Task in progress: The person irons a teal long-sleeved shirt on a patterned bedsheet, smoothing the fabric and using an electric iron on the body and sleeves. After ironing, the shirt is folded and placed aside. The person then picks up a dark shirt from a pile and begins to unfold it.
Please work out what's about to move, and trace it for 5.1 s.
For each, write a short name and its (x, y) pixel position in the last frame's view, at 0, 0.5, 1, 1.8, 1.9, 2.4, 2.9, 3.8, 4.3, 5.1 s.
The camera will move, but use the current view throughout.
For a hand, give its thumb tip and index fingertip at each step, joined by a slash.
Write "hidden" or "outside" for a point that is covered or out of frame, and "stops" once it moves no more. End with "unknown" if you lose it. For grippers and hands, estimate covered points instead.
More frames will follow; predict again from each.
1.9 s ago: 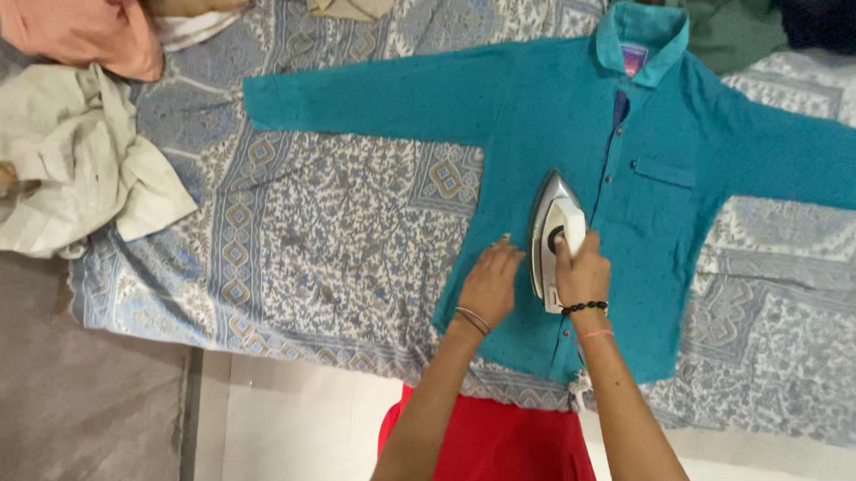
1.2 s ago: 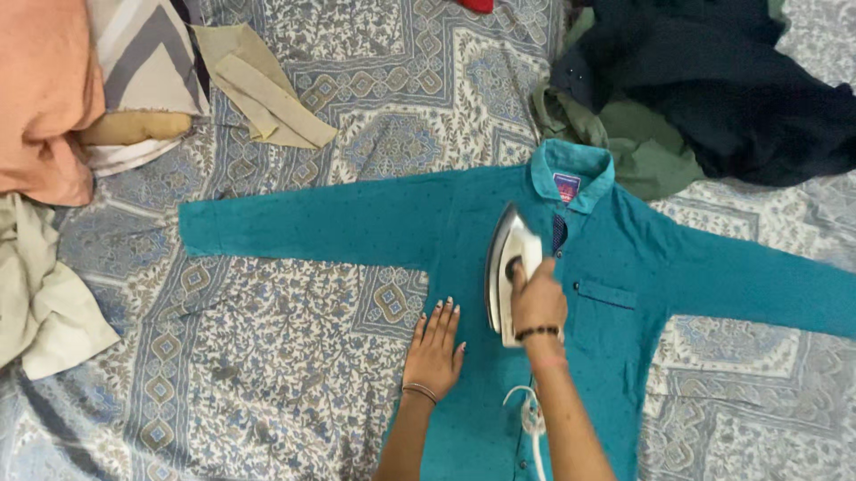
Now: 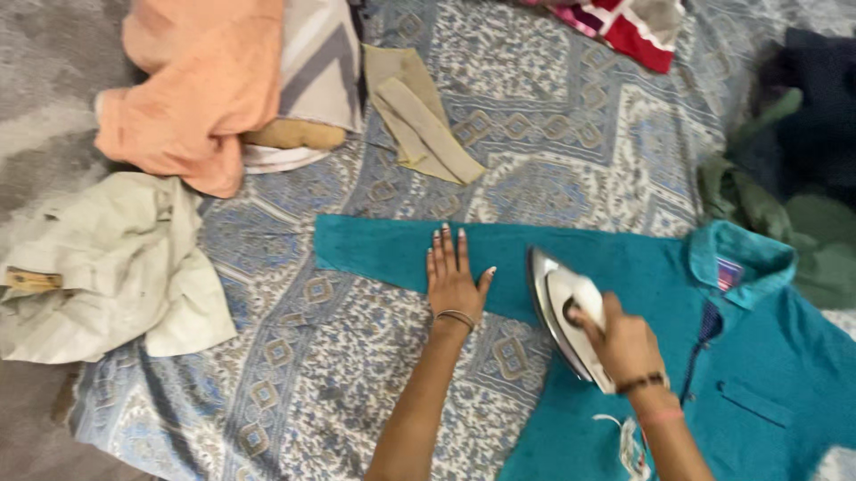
white and silver electric iron: (575, 318) (468, 269) (362, 248) (331, 230) (351, 253) (417, 266) (494, 276) (626, 354) (605, 446) outside
left hand: (493, 265)/(458, 229) (374, 233)/(337, 204) (304, 232)/(291, 204) (299, 262)/(274, 229) (302, 266)/(275, 234) (289, 282)/(298, 251) (398, 276)/(357, 248) (571, 338)/(567, 289) (576, 350)/(572, 291) outside/(479, 471)
right hand: (570, 311)/(599, 303) (464, 287)/(483, 255) (356, 262)/(375, 233) (323, 235)/(346, 210) (340, 261)/(361, 231) (410, 272)/(430, 246) (491, 282)/(512, 256) (630, 349)/(657, 349) (602, 448)/(633, 442) outside

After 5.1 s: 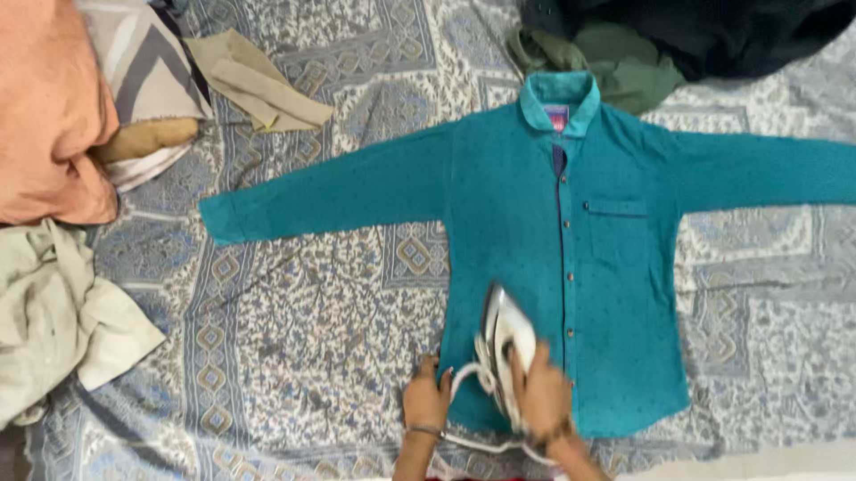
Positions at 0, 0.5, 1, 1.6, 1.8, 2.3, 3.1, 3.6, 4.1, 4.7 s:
white and silver electric iron: (514, 351) (492, 385) (478, 393) (486, 423) (569, 416) (646, 403) (695, 333) (673, 230) (679, 193) (710, 197)
left hand: (449, 370)/(437, 360) (446, 380)/(435, 378) (438, 389)/(431, 383) (435, 385)/(425, 384) (436, 388)/(426, 385) (609, 378)/(604, 333) (585, 403)/(577, 356) (602, 281)/(606, 255) (643, 128)/(635, 116) (704, 146)/(701, 132)
right hand: (513, 357)/(542, 348) (489, 387)/(513, 374) (476, 401)/(496, 385) (484, 433)/(505, 419) (574, 415)/(600, 410) (653, 400)/(683, 402) (696, 331)/(720, 327) (676, 216)/(700, 219) (678, 188)/(697, 196) (693, 186)/(710, 186)

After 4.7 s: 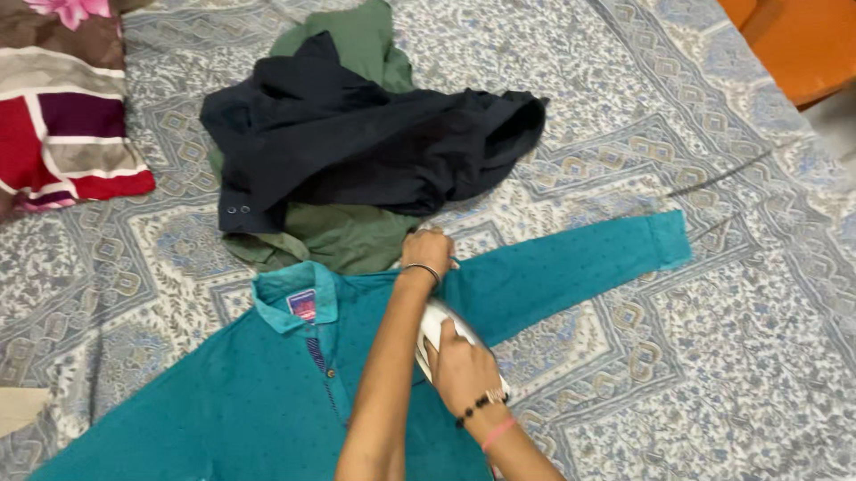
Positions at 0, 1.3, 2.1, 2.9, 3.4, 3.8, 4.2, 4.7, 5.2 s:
white and silver electric iron: (449, 347) (676, 271) (758, 289) (701, 280) (705, 276) (654, 264) (628, 250) (611, 251) (584, 251)
left hand: (456, 267)/(449, 254) (578, 246)/(556, 235) (666, 287)/(667, 246) (643, 276)/(639, 243) (652, 275)/(636, 236) (527, 278)/(525, 262) (535, 280)/(529, 253) (527, 278)/(513, 248) (491, 291)/(482, 265)
right hand: (428, 345)/(448, 333) (676, 266)/(697, 263) (769, 276)/(788, 275) (706, 265)/(731, 259) (710, 264)/(730, 266) (650, 291)/(651, 265) (609, 256)/(632, 242) (600, 259)/(620, 240) (573, 253)/(594, 229)

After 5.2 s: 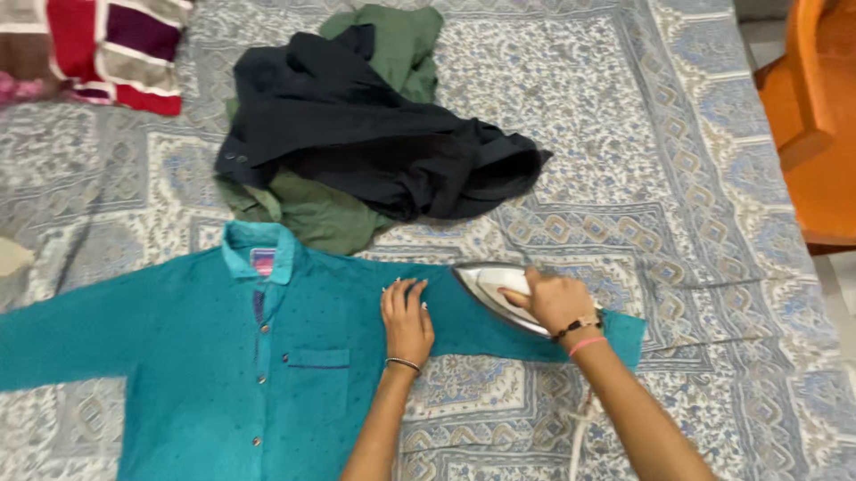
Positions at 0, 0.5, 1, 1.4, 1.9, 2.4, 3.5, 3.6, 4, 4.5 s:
white and silver electric iron: (519, 297) (442, 295) (394, 321) (352, 316) (312, 322) (309, 432) outside outside outside outside
left hand: (421, 306)/(420, 280) (361, 292)/(374, 268) (327, 305)/(321, 271) (290, 251)/(278, 247) (270, 301)/(270, 286) (273, 326)/(278, 295) outside outside outside outside
right hand: (507, 295)/(536, 279) (421, 296)/(449, 279) (375, 336)/(400, 316) (344, 295)/(378, 294) (307, 313)/(334, 313) (298, 457)/(330, 434) outside outside outside outside

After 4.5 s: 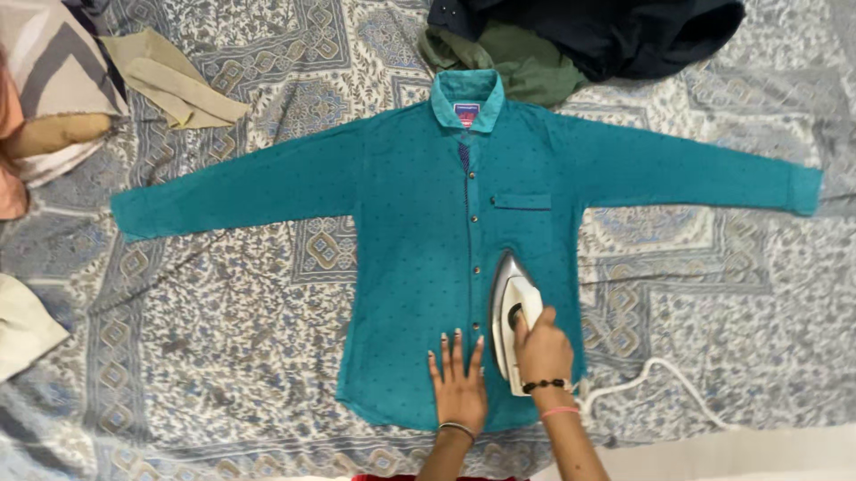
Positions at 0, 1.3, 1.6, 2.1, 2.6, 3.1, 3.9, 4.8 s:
white and silver electric iron: (519, 322) (425, 291) (395, 369) (434, 256) (406, 163) (381, 172) (281, 175) (132, 199)
left hand: (480, 373)/(475, 338) (362, 381)/(350, 349) (352, 385)/(343, 367) (362, 327)/(364, 309) (367, 166)/(345, 138) (346, 170)/(307, 148) (189, 198)/(132, 187) (68, 231)/(22, 222)
right hand: (519, 320)/(544, 325) (422, 285)/(447, 290) (389, 384)/(416, 372) (433, 242)/(459, 247) (402, 147)/(428, 152) (382, 162)/(407, 165) (271, 168)/(299, 158) (117, 201)/(143, 175)

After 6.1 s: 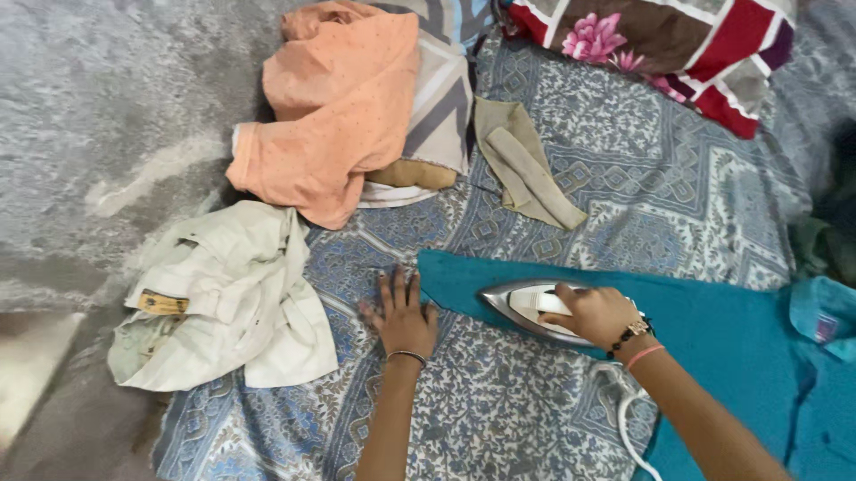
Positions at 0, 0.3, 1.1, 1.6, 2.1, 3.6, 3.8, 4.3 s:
white and silver electric iron: (548, 311) (563, 291) (742, 371) (777, 417) outside outside outside outside
left hand: (429, 309)/(415, 279) (493, 308)/(474, 273) (631, 362)/(616, 321) (722, 451)/(728, 386) outside outside outside outside
right hand: (540, 319)/(559, 294) (564, 287)/(584, 270) (747, 353)/(776, 367) (790, 409)/(818, 416) outside outside outside outside

